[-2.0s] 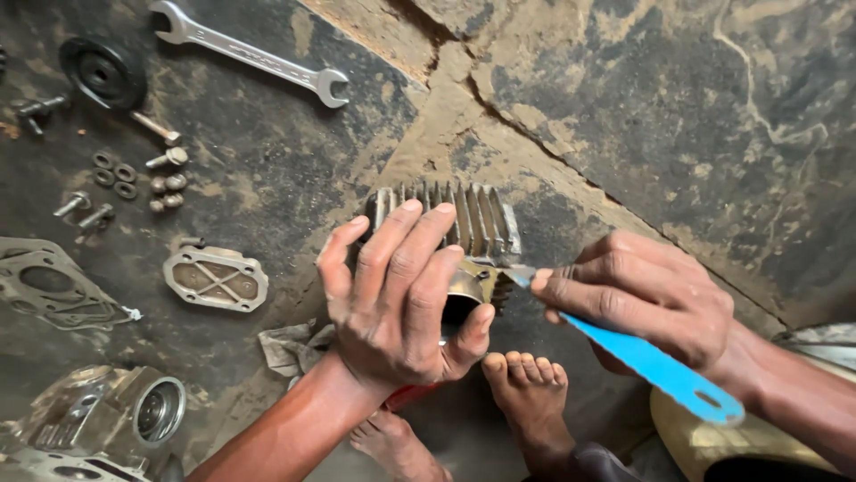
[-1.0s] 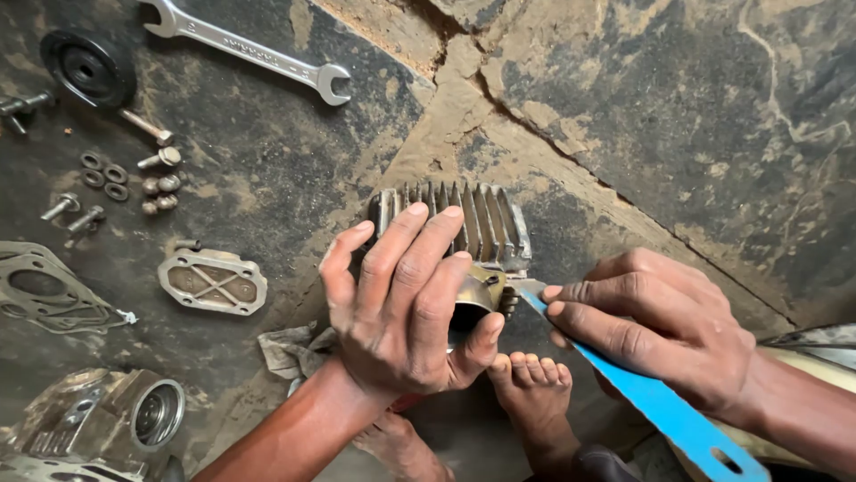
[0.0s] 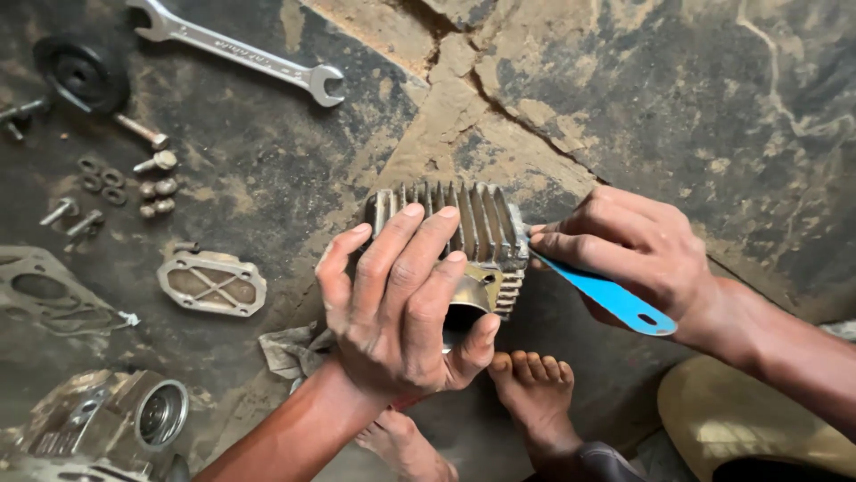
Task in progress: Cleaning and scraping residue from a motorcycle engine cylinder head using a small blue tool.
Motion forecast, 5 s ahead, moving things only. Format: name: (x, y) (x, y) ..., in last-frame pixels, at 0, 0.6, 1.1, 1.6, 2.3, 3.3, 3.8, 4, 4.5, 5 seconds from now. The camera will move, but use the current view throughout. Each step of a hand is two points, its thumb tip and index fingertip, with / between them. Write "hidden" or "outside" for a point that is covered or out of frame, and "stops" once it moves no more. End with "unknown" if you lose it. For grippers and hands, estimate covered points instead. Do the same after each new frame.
blue hacksaw blade scraper: (601, 291) (629, 358) (611, 305) (639, 355) (594, 302) (610, 280) (616, 299) (594, 289) (652, 295) (616, 279)
left hand: (490, 312)/(449, 253) (486, 310)/(446, 252) (487, 307)/(447, 251) (487, 309)/(446, 251) (487, 311)/(445, 254) (477, 300)/(443, 243) (480, 292)/(442, 243) (473, 291)/(440, 240) (484, 285)/(448, 238) (479, 284)/(445, 233)
right hand: (557, 281)/(540, 236) (569, 338)/(542, 278) (567, 307)/(545, 262) (568, 327)/(538, 274) (558, 304)/(533, 252) (579, 265)/(540, 212) (571, 273)/(534, 239) (567, 255)/(534, 225) (601, 261)/(601, 240) (582, 255)/(547, 204)

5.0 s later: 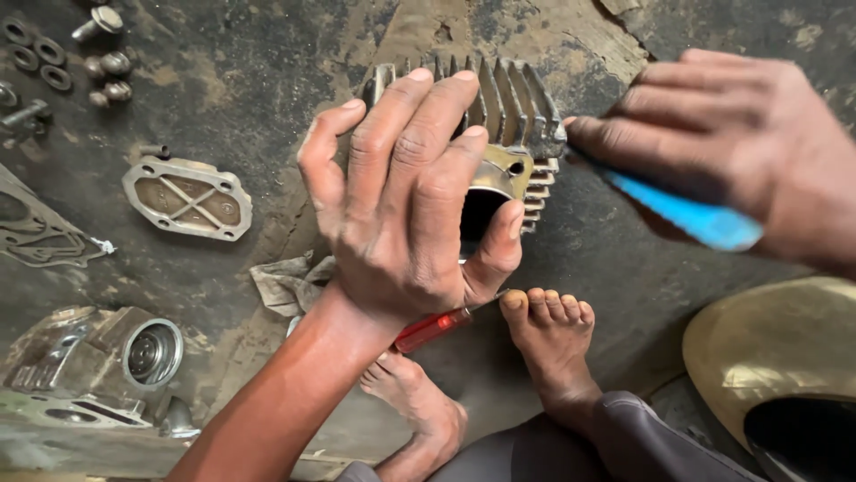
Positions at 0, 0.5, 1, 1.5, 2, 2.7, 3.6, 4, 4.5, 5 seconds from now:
blue hacksaw blade scraper: (658, 201) (686, 191) (670, 211) (713, 240) (684, 288) (708, 195) (706, 205) (721, 204) (699, 193) (720, 218)
finned metal engine cylinder: (467, 155) (472, 156) (487, 156) (481, 153) (480, 150) (447, 115) (464, 109) (462, 112) (464, 115) (457, 118)
left hand: (508, 190)/(467, 130) (518, 194)/(473, 134) (521, 201)/(481, 144) (517, 204)/(477, 146) (517, 198)/(476, 140) (499, 167)/(457, 108) (507, 161)/(464, 101) (506, 161)/(464, 104) (504, 170)/(462, 112) (493, 171)/(456, 115)
right hand: (616, 178)/(579, 115) (627, 179)/(593, 134) (632, 194)/(591, 147) (642, 217)/(599, 164) (651, 265)/(599, 211) (637, 175)/(592, 128) (655, 168)/(595, 124) (650, 185)/(592, 131) (633, 166)/(591, 130) (655, 206)/(587, 137)

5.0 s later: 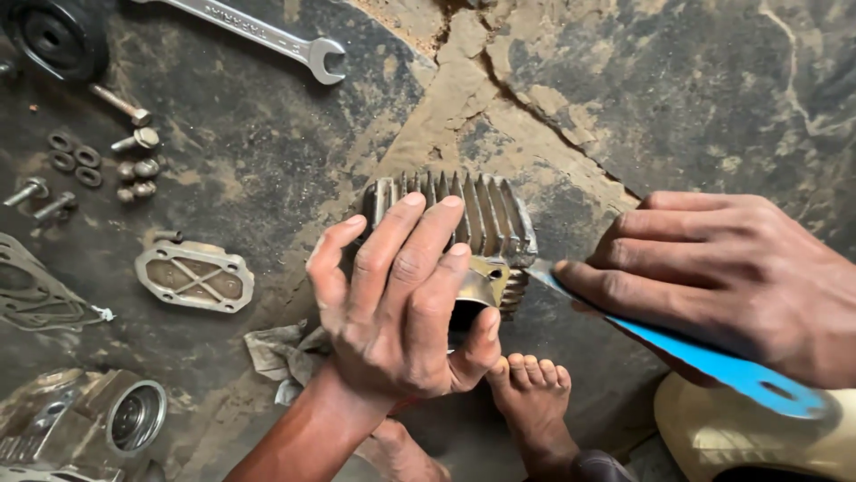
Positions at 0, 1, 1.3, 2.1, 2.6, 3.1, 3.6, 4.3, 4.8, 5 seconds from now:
blue hacksaw blade scraper: (671, 344) (630, 274) (661, 325) (612, 299) (674, 310) (641, 313) (620, 301) (609, 298) (630, 316) (661, 367)
finned metal engine cylinder: (453, 254) (451, 259) (451, 258) (455, 262) (445, 291) (449, 322) (467, 304) (454, 274) (449, 269) (446, 265)
left hand: (483, 302)/(452, 251) (487, 309)/(452, 256) (485, 308)/(453, 256) (486, 309)/(454, 253) (476, 313)/(451, 268) (478, 325)/(453, 286) (487, 328)/(464, 276) (476, 315)/(445, 263) (476, 313)/(444, 257) (473, 309)/(442, 255)
right hand: (621, 321)/(563, 261) (602, 272)/(553, 231) (598, 294)/(550, 251) (600, 278)/(546, 229) (638, 311)/(627, 273) (594, 319)/(579, 297) (591, 298)/(561, 268) (598, 308)/(540, 239) (616, 316)/(546, 257) (617, 348)/(544, 274)

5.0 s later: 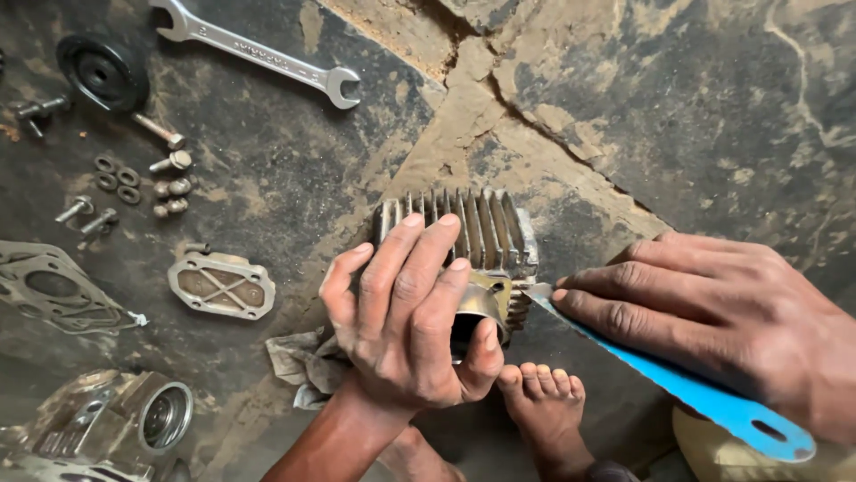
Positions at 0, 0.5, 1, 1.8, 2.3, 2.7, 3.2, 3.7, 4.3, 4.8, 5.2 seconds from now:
blue hacksaw blade scraper: (666, 376) (674, 382) (669, 354) (621, 372) (640, 365) (601, 339) (625, 353) (644, 370) (613, 312) (638, 310) (657, 299)
finned metal engine cylinder: (457, 270) (452, 268) (449, 267) (455, 266) (459, 266) (461, 265) (464, 268) (453, 271) (428, 263) (411, 256) (402, 262)
right hand: (624, 356)/(553, 281) (617, 370)/(556, 278) (611, 326)/(553, 271) (602, 339)/(560, 287) (610, 394)/(570, 308) (611, 361)/(564, 271) (624, 369)/(566, 296) (641, 365)/(571, 290) (611, 316)/(539, 256) (583, 292)/(543, 250) (627, 292)/(601, 277)

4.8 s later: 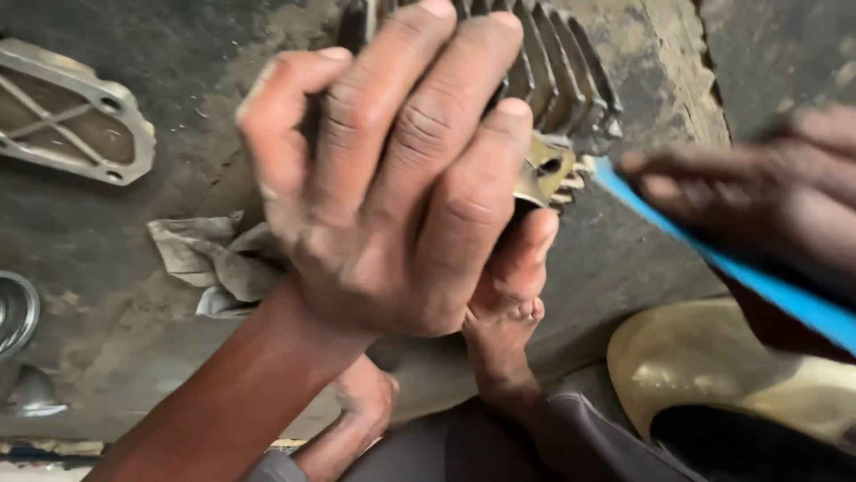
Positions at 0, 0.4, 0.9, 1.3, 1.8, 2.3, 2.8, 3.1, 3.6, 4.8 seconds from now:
blue hacksaw blade scraper: (729, 265) (709, 258) (709, 288) (747, 305) (741, 316) (689, 285) (766, 339) (757, 323) (734, 336) (746, 296)
finned metal engine cylinder: (471, 131) (458, 137) (490, 143) (532, 149) (556, 159) (550, 160) (544, 167) (552, 167) (563, 177) (595, 238)
left hand: (513, 202)/(499, 106) (493, 205)/(491, 103) (551, 219)/(514, 120) (573, 218)/(544, 125) (578, 235)/(560, 136) (577, 239)/(553, 138) (571, 241)/(549, 141) (571, 243)/(550, 147) (581, 254)/(561, 157) (588, 269)/(581, 186)
right hand: (642, 236)/(614, 173) (669, 246)/(641, 225) (648, 268)/(644, 223) (682, 287)/(643, 192) (713, 317)/(665, 213) (699, 330)/(637, 207) (720, 336)/(660, 212) (712, 330)/(670, 215) (713, 362)/(674, 237) (710, 323)/(725, 267)

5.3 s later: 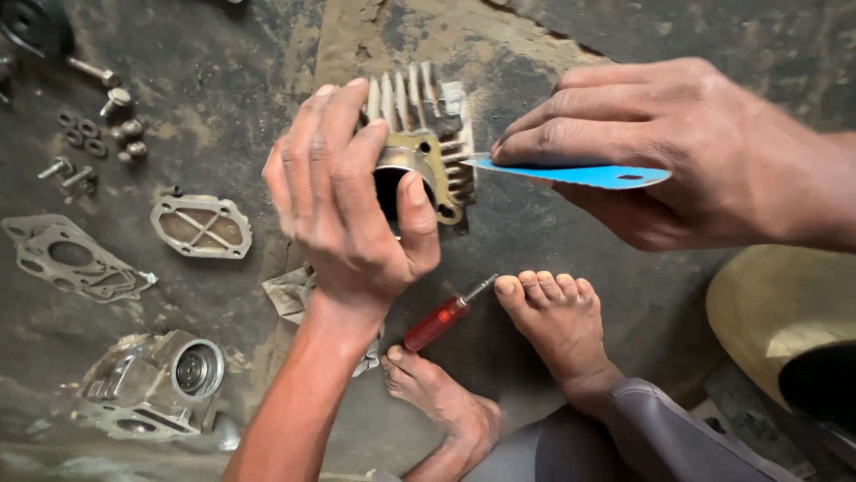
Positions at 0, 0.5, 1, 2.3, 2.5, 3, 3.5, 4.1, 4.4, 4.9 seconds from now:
blue hacksaw blade scraper: (568, 174) (557, 195) (568, 194) (539, 178) (597, 197) (588, 181) (559, 150) (550, 175) (566, 185) (517, 172)
finned metal engine cylinder: (399, 147) (392, 140) (377, 136) (367, 130) (366, 122) (354, 130) (349, 130) (354, 130) (348, 131) (339, 128)
left hand: (412, 167)/(378, 123) (401, 162)/(373, 116) (390, 162)/(360, 118) (385, 159)/(357, 113) (381, 152)/(353, 105) (376, 157)/(346, 110) (373, 159)/(344, 112) (373, 164)/(344, 116) (373, 160)/(343, 110) (363, 158)/(333, 107)
right hand: (564, 189)/(512, 147) (587, 221)/(493, 149) (563, 211)/(502, 143) (562, 188)/(475, 143) (577, 200)/(489, 149) (581, 197)/(496, 145) (582, 168)/(499, 117) (586, 199)/(485, 134) (575, 195)/(476, 137) (529, 187)/(462, 144)

